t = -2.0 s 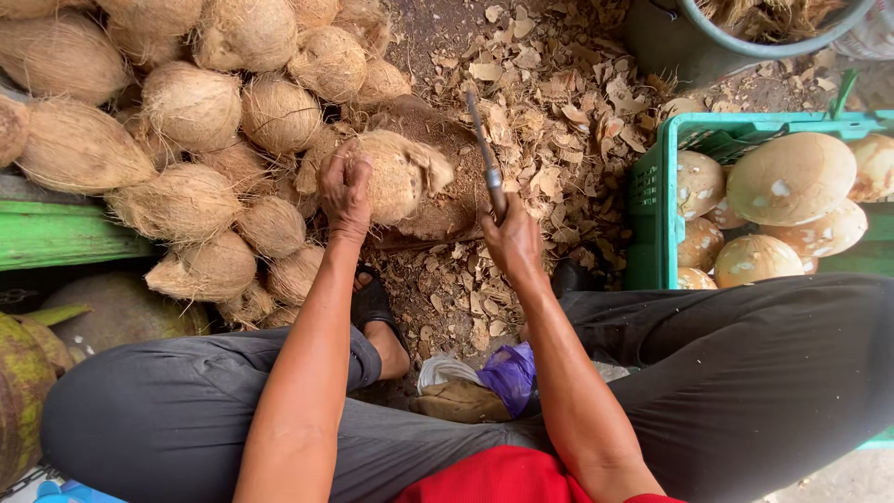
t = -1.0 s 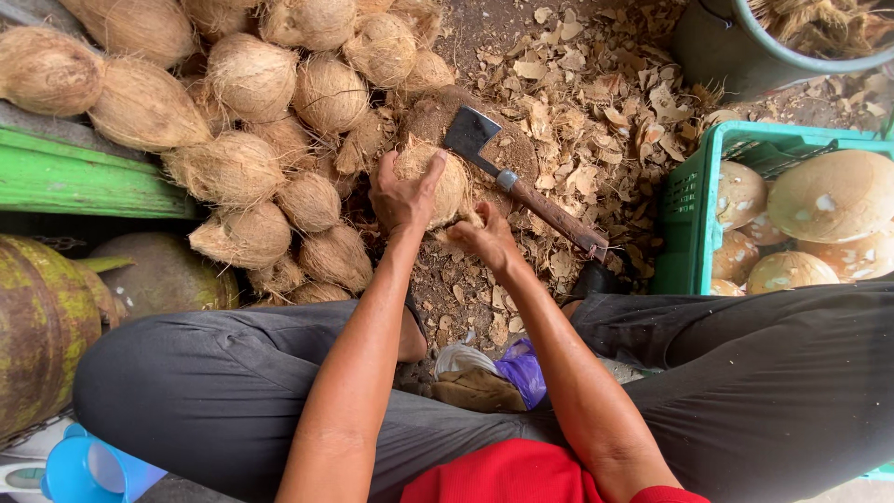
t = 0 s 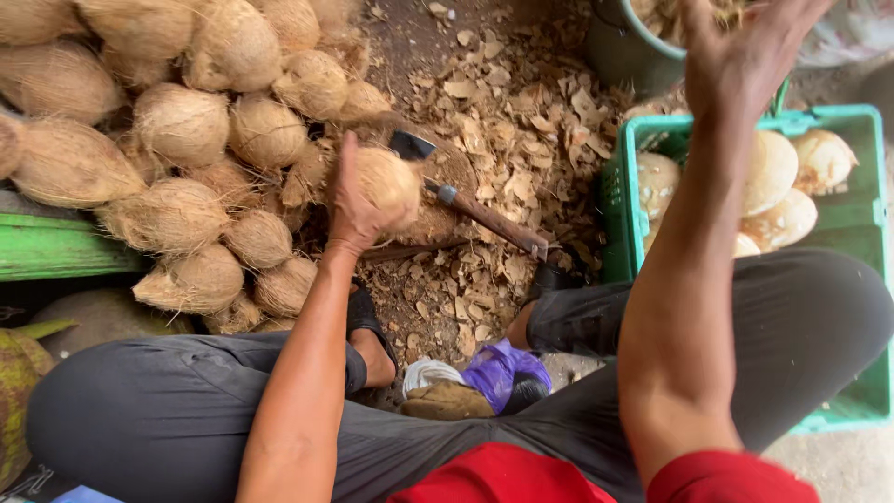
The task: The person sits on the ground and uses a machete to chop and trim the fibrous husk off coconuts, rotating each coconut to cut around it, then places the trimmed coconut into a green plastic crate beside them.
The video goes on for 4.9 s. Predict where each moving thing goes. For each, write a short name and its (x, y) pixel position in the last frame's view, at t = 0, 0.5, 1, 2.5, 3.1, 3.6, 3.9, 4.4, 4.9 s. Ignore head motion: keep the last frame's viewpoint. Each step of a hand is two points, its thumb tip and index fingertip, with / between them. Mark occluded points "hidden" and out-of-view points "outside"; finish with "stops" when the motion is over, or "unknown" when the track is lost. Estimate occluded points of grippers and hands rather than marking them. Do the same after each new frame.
wooden-handled machete: (450, 194) (444, 200) (545, 126) (488, 178) (565, 160) (514, 173) (452, 215) (482, 197) (495, 177)
left hand: (409, 195)/(347, 139) (346, 149)/(351, 167) (354, 153)/(360, 168) (348, 150)/(350, 167) (355, 153)/(357, 169) (353, 143)/(360, 163) (354, 141)/(362, 162) (363, 142)/(362, 154) (366, 144)/(369, 165)

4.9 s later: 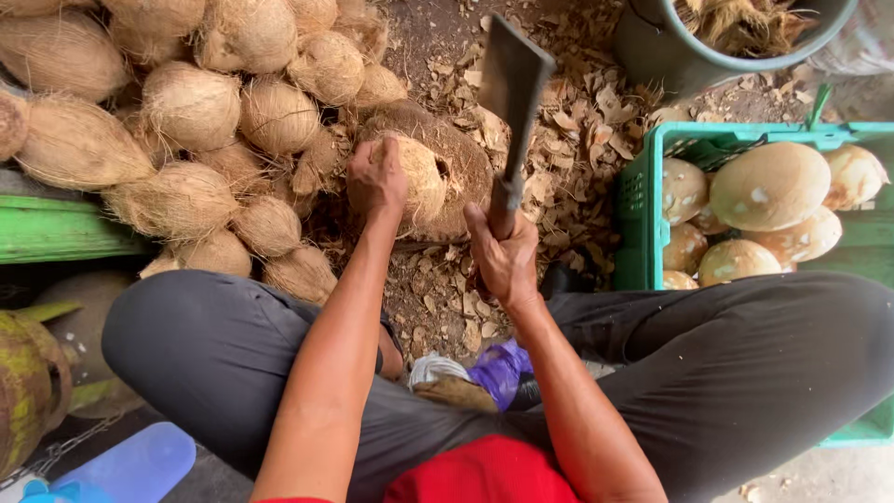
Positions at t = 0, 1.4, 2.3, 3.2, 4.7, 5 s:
wooden-handled machete: (508, 179) (485, 198) (497, 166) (471, 184) (497, 169) (465, 190)
right hand: (470, 226)/(478, 247) (460, 221)/(466, 246) (473, 208)/(481, 227) (450, 221)/(459, 242) (460, 213)/(469, 235) (454, 221)/(461, 237)

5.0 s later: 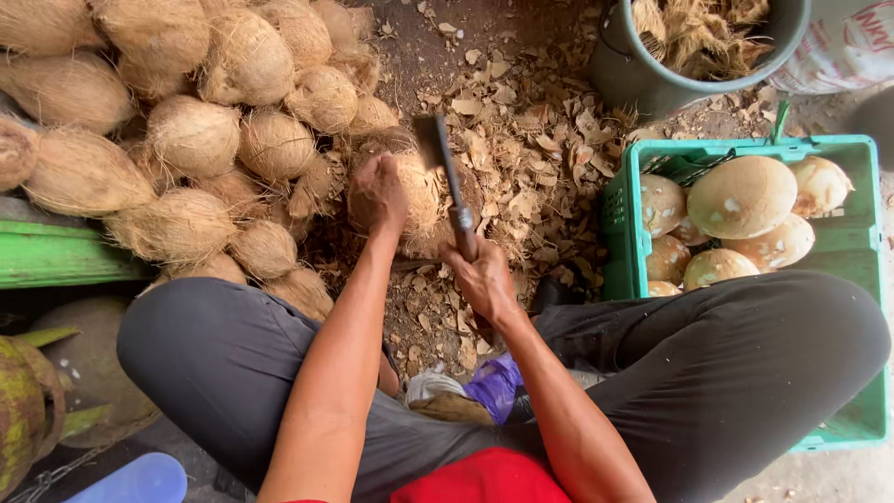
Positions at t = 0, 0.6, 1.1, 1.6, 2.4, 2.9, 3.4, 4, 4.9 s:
wooden-handled machete: (460, 215) (493, 190) (461, 213) (454, 231) (476, 204) (473, 204) (460, 224) (489, 188) (471, 191)
left hand: (384, 152)/(394, 174) (388, 147)/(396, 165) (400, 148)/(404, 157) (390, 166)/(367, 161) (386, 165)/(395, 181) (387, 159)/(394, 180) (400, 161)/(380, 169) (374, 160)/(385, 187) (379, 157)/(392, 175)
right hand: (449, 244)/(456, 260) (460, 223)/(475, 254) (458, 234)/(465, 254) (444, 264)/(456, 279) (455, 245)/(462, 263) (453, 235)/(468, 260) (444, 255)/(453, 271) (461, 229)/(473, 253) (452, 228)/(469, 253)

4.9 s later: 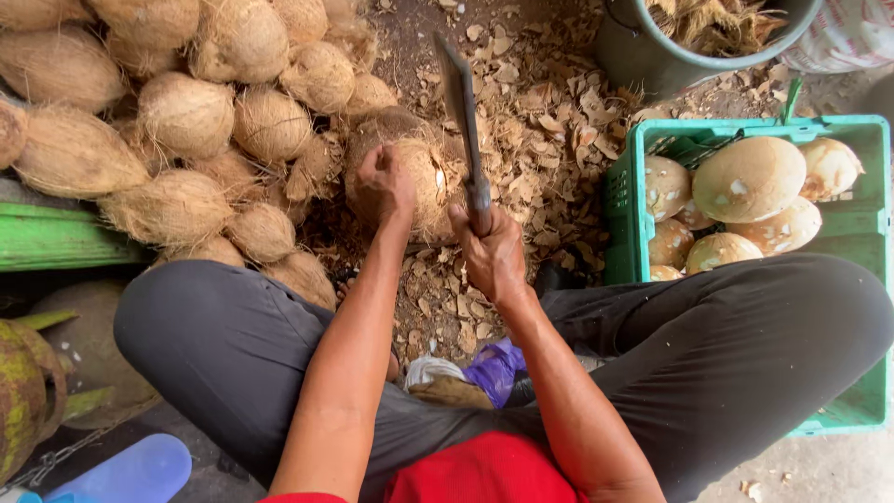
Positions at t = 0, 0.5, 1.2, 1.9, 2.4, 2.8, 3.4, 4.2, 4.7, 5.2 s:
wooden-handled machete: (476, 184) (467, 203) (469, 216) (458, 211) (452, 206) (449, 198) (474, 180) (456, 190) (472, 196) (459, 207)
left hand: (385, 147)/(398, 165) (396, 146)/(403, 158) (395, 143)/(398, 152) (377, 140)/(376, 155) (369, 133)/(382, 157) (380, 136)/(385, 148) (374, 142)/(383, 156) (381, 134)/(387, 155) (387, 140)/(386, 153) (384, 145)/(388, 155)
right hand: (457, 221)/(472, 246) (459, 222)/(462, 245) (453, 244)/(465, 254) (448, 244)/(456, 251) (441, 235)/(453, 253) (438, 228)/(447, 243) (446, 221)/(455, 240) (441, 215)/(452, 240) (448, 218)/(461, 242) (450, 232)/(457, 252)

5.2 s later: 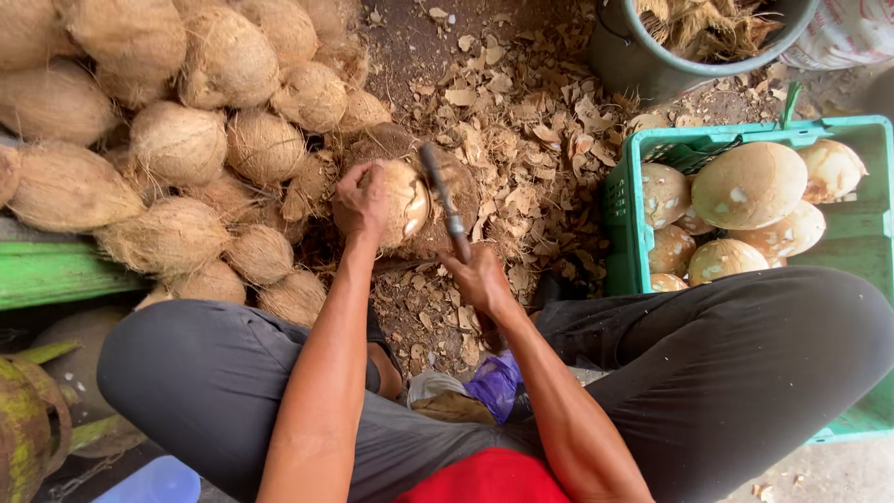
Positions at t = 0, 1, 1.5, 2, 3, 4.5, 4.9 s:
wooden-handled machete: (454, 222) (476, 205) (472, 194) (482, 193) (457, 213) (489, 202) (505, 196)
left hand: (379, 163)/(384, 172) (404, 188)/(380, 165) (381, 154)/(387, 183) (380, 160)/(384, 170) (389, 160)/(392, 165) (384, 163)/(374, 157) (390, 163)/(391, 168)
right hand: (447, 247)/(454, 266) (459, 233)/(472, 241) (452, 235)/(465, 257) (451, 233)/(465, 257) (443, 238)/(461, 262) (458, 237)/(469, 260) (460, 234)/(472, 259)

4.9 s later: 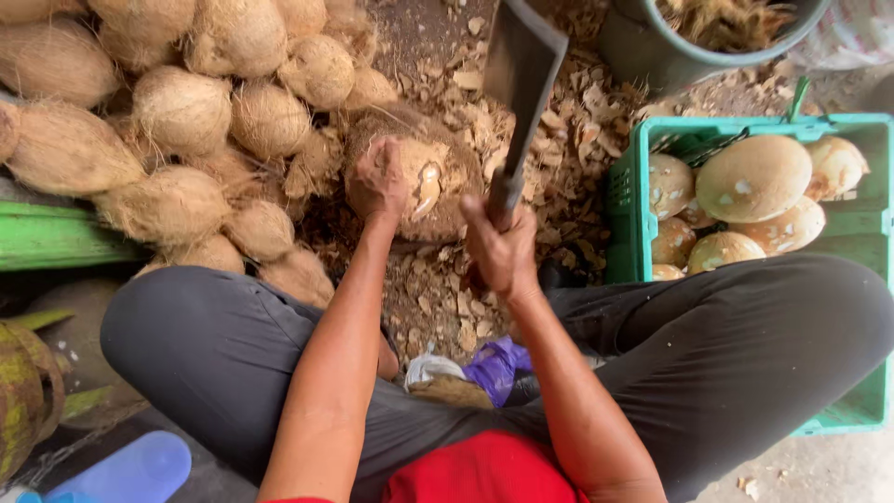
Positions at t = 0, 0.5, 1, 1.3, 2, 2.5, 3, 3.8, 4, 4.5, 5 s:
wooden-handled machete: (508, 176) (461, 208) (471, 205) (463, 216) (476, 207) (476, 194) (496, 182) (463, 201) (474, 193) (459, 212) (471, 212)
left hand: (389, 143)/(390, 150) (391, 147)/(388, 153) (399, 153)/(393, 159) (406, 148)/(388, 149) (404, 155)/(390, 155) (389, 145)/(384, 154) (391, 138)/(389, 148) (393, 144)/(381, 154) (415, 159)/(382, 154) (391, 140)/(394, 158) (386, 142)/(392, 161)
right hand: (463, 215)/(475, 241) (458, 229)/(464, 247) (452, 231)/(462, 252) (446, 240)/(454, 262) (451, 235)/(463, 252) (462, 224)/(475, 240) (463, 216)/(473, 241) (447, 231)/(456, 240) (454, 215)/(468, 235) (449, 233)/(456, 252) (464, 233)/(465, 248)

